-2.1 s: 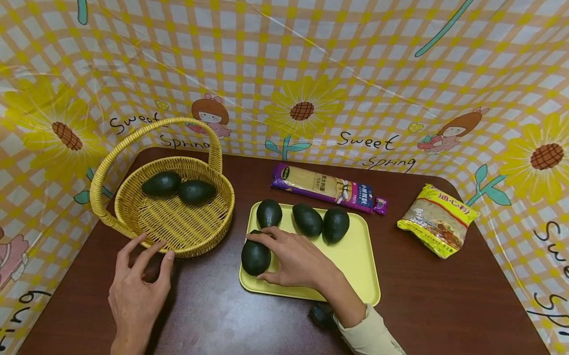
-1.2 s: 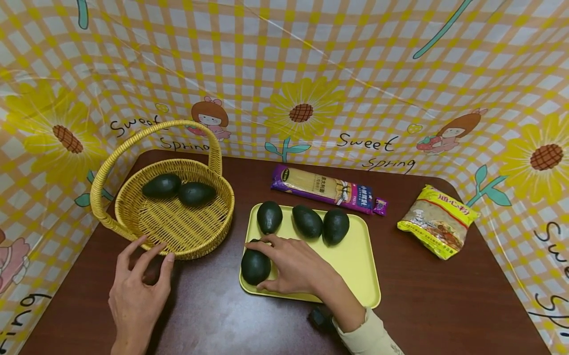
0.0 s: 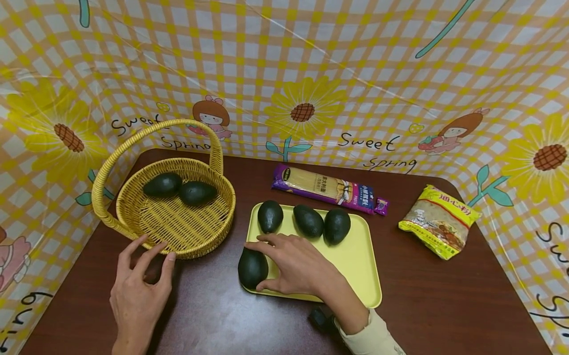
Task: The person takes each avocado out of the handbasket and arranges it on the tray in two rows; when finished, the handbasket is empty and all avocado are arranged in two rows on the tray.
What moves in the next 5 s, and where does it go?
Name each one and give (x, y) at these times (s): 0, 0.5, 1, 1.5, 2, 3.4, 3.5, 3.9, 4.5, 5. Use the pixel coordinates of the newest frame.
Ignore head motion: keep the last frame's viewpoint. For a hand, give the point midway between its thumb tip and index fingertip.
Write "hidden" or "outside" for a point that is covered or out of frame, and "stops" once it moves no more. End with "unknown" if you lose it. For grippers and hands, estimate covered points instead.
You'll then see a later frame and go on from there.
right hand: (267, 266) (264, 257) (258, 249) (255, 229) (242, 218) (224, 203) (224, 201) (223, 195) (220, 191) (216, 191)

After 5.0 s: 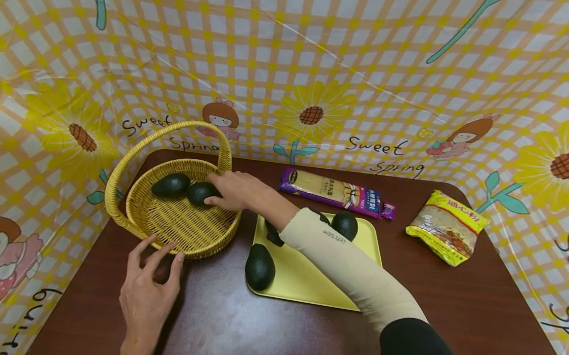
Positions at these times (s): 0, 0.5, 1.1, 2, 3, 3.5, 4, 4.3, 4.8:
dark green avocado: (204, 194) (202, 195) (199, 196) (204, 201) (207, 200) (209, 199) (209, 202) (213, 203) (216, 206)
right hand: (223, 192) (219, 192) (212, 193) (214, 201) (217, 202) (220, 202) (221, 205) (224, 206) (226, 210)

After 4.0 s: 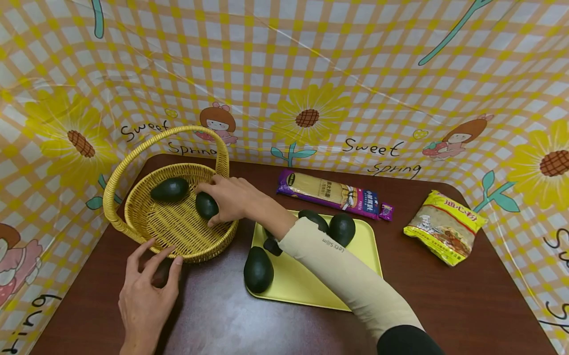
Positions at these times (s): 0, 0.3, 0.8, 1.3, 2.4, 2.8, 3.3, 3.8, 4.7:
dark green avocado: (207, 205) (211, 206) (213, 209) (216, 213) (232, 219) (239, 223) (243, 226) (253, 230) (273, 241)
right hand: (218, 208) (221, 209) (223, 213) (226, 217) (240, 220) (247, 224) (251, 228) (262, 233) (281, 243)

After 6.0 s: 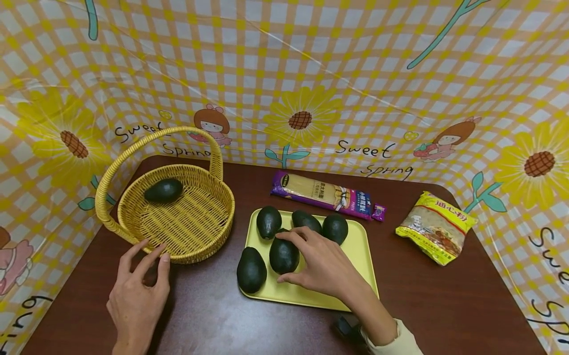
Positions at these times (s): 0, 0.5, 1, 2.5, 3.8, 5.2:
dark green avocado: (284, 253) (289, 263) (287, 271) (284, 275) stops
right hand: (292, 257) (297, 264) (295, 272) (292, 275) (288, 255) (242, 223)

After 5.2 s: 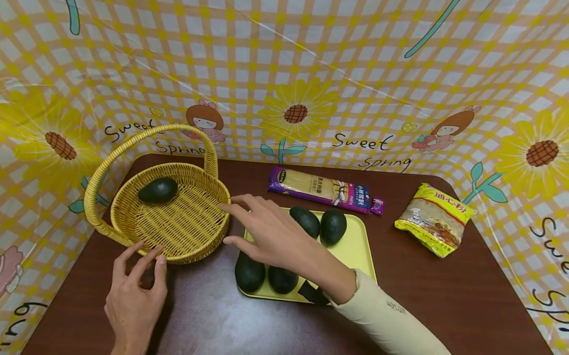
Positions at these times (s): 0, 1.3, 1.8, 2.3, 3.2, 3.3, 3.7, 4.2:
right hand: (238, 222) (196, 210) (188, 203) (178, 197) (175, 195) stops

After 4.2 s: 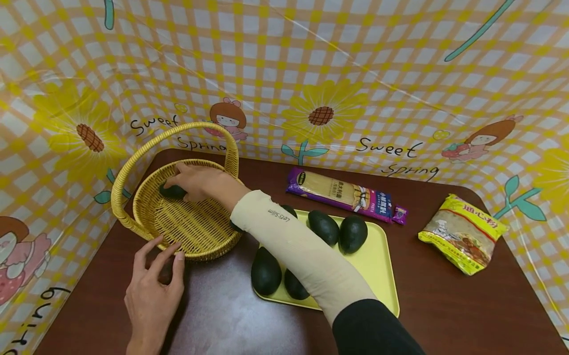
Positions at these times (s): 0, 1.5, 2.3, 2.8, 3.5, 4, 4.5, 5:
dark green avocado: (175, 190) (182, 195) (184, 192) (193, 195) (207, 202) (214, 209) (232, 214) (251, 221)
right hand: (192, 195) (196, 195) (198, 195) (205, 198) (217, 205) (225, 212) (242, 217) (262, 225)

